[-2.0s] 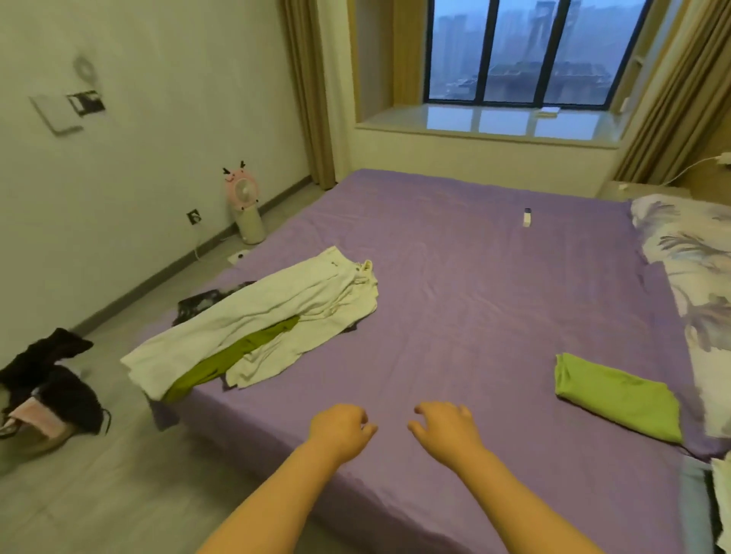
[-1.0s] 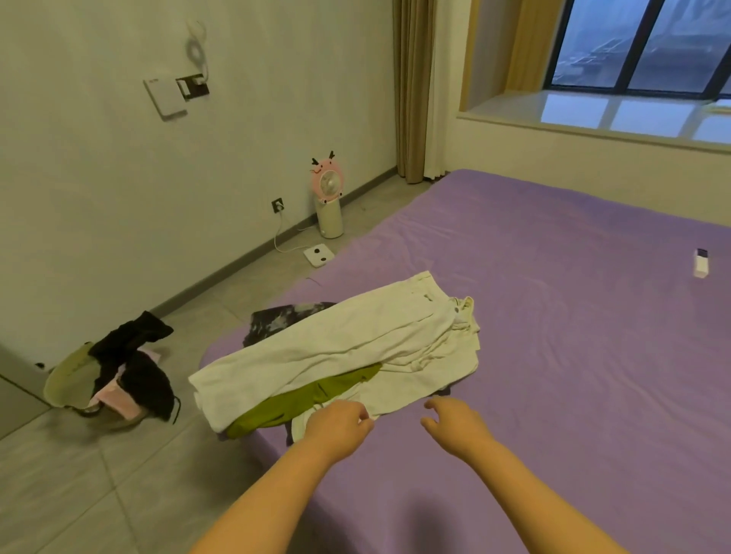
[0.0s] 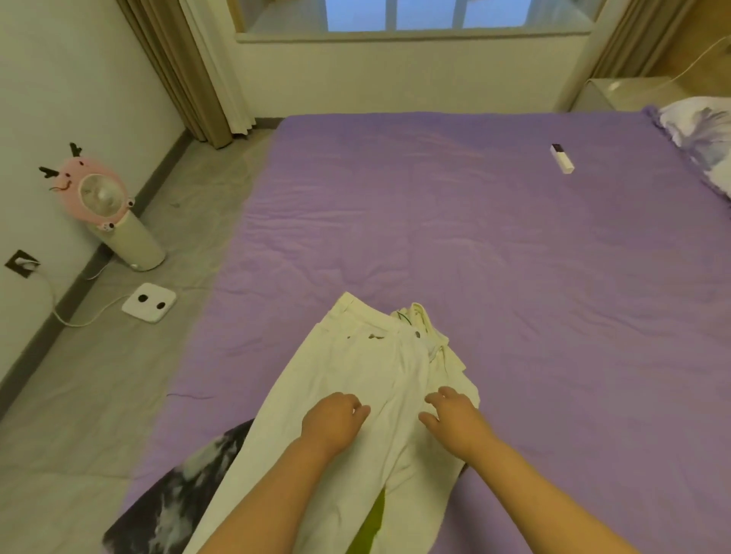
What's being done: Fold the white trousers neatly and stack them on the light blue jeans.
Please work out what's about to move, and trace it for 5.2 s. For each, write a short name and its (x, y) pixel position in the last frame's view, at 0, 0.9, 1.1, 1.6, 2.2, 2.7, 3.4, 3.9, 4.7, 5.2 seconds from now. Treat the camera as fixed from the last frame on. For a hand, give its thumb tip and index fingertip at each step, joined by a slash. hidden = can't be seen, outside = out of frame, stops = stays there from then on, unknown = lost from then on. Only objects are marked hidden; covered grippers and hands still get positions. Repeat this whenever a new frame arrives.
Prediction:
white trousers: (348, 428) (376, 371) (376, 369) (338, 450) outside outside hidden hidden hidden hidden
left hand: (367, 402)/(360, 408) (371, 314)/(376, 297) (366, 307)/(366, 310) (280, 318)/(274, 314) (238, 538)/(205, 496) outside unknown
right hand: (420, 407)/(424, 393) (410, 335)/(413, 325) (407, 328)/(411, 319) (399, 370)/(413, 363) outside/(348, 516) unknown

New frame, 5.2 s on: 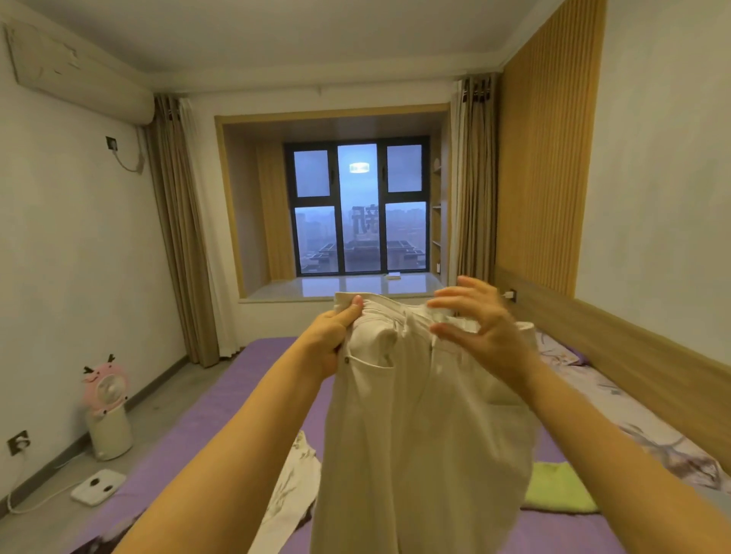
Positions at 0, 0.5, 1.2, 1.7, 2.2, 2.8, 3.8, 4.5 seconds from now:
white trousers: (417, 440) (417, 463) (393, 467) (387, 454) (382, 457) (360, 461) (358, 469) (343, 453)
left hand: (364, 298)/(376, 312) (397, 320)/(402, 338) (376, 359)/(384, 357) (369, 341)/(375, 341) (354, 328)/(361, 329) (339, 310)/(342, 311) (353, 306)/(343, 321) (303, 293)/(312, 282)
right hand: (430, 331)/(425, 303) (387, 365)/(378, 358) (387, 379)/(373, 362) (375, 350)/(366, 344) (369, 364)/(363, 357) (344, 374)/(338, 343) (344, 384)/(347, 389) (368, 412)/(370, 381)

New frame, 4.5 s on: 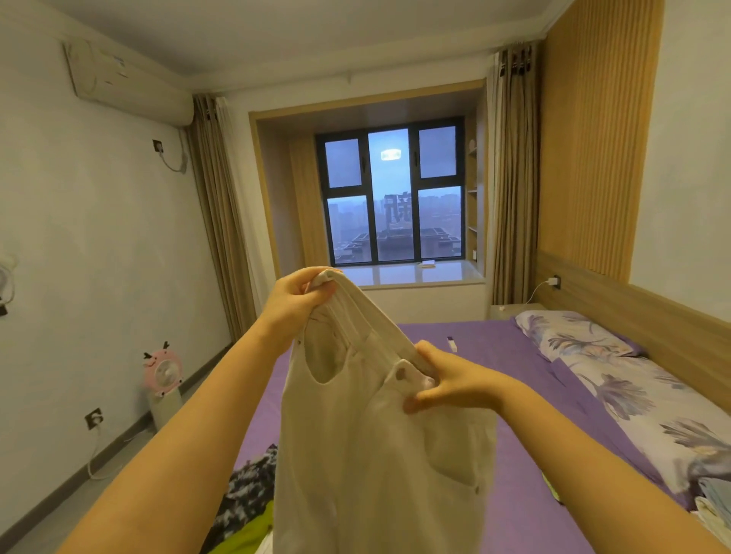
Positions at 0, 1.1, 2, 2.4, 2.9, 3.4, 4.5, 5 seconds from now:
white trousers: (377, 440) (409, 431) (421, 426) (397, 401) (389, 418) (412, 471) (417, 368) (411, 338)
left hand: (334, 282)/(342, 271) (370, 297)/(364, 302) (400, 293)/(402, 287) (356, 263)/(371, 258) (371, 262)/(374, 251) (422, 316)/(379, 346) (401, 239)/(364, 266) (428, 239)/(393, 249)
right hand: (401, 400)/(403, 370) (430, 304)/(424, 296) (402, 298)/(418, 276) (419, 355)/(416, 333) (362, 334)/(370, 332) (409, 407)/(416, 395) (480, 332)/(475, 328) (469, 322)/(469, 315)

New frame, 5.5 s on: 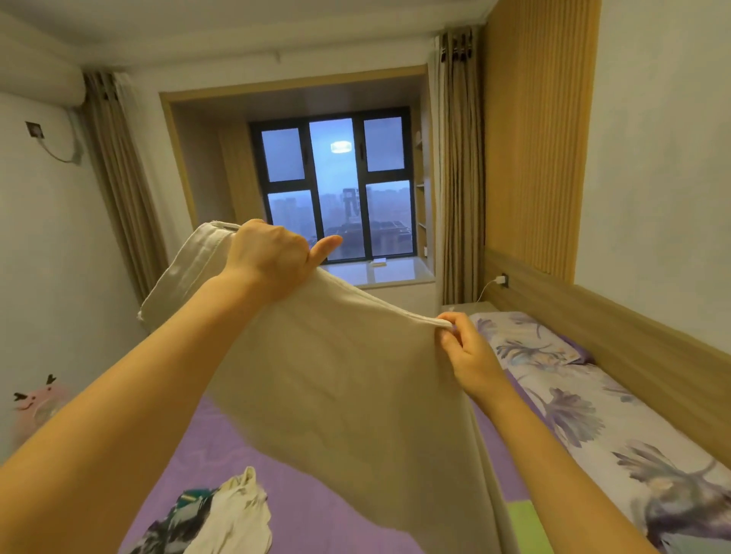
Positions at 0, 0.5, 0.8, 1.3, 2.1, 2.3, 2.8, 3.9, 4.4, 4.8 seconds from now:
white trousers: (360, 406) outside outside outside outside outside outside outside outside outside
left hand: (334, 245)/(283, 274) (292, 498)/(259, 546) outside outside outside outside outside outside outside (500, 515)/(499, 527)
right hand: (439, 325)/(428, 328) (390, 519)/(408, 530) outside outside outside outside outside outside outside/(536, 545) (531, 543)/(529, 537)

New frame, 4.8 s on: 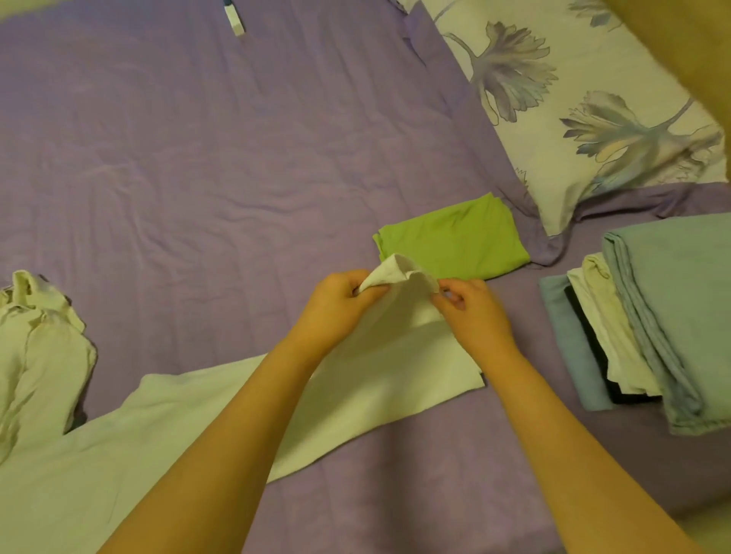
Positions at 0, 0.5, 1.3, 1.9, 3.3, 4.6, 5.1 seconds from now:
white trousers: (194, 434) (235, 431) (264, 401) (249, 409) (267, 434) (263, 433) (232, 446)
left hand: (386, 283)/(382, 304) (443, 348)/(410, 372) (356, 323)/(359, 322) (326, 365)/(318, 340) (413, 415)/(409, 421) (433, 452)/(436, 422) (377, 445)/(379, 432)
right hand: (431, 295)/(429, 285) (445, 308)/(438, 304) (456, 328)/(461, 323) (445, 319)/(465, 315) (502, 361)/(496, 365) (473, 425)/(467, 394) (415, 451)/(409, 420)

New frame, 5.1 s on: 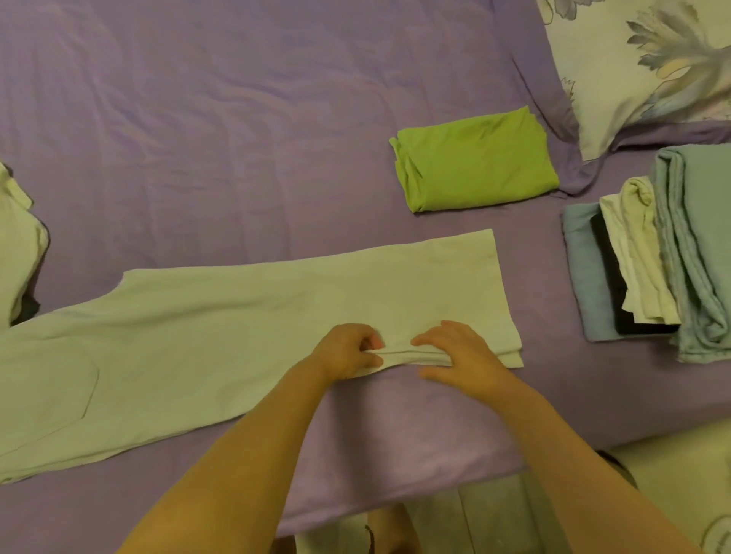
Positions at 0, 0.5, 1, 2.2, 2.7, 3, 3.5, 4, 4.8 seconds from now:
white trousers: (223, 343) (215, 349) (208, 352) (162, 355) (129, 369) (50, 383) (255, 343) (325, 333) (292, 335)
left hand: (378, 359)/(380, 348) (346, 369)/(347, 343) (320, 355)/(335, 353) (25, 404)/outside outside outside (95, 349)/(110, 324) (241, 353)/(221, 310) (153, 350)/(139, 325)
right hand: (418, 366)/(413, 337) (414, 339)/(414, 335) (387, 362)/(395, 372) (78, 400)/(75, 333) (33, 426)/(35, 366) outside (187, 342)/(202, 307) (302, 334)/(326, 293) (128, 300)/(143, 281)

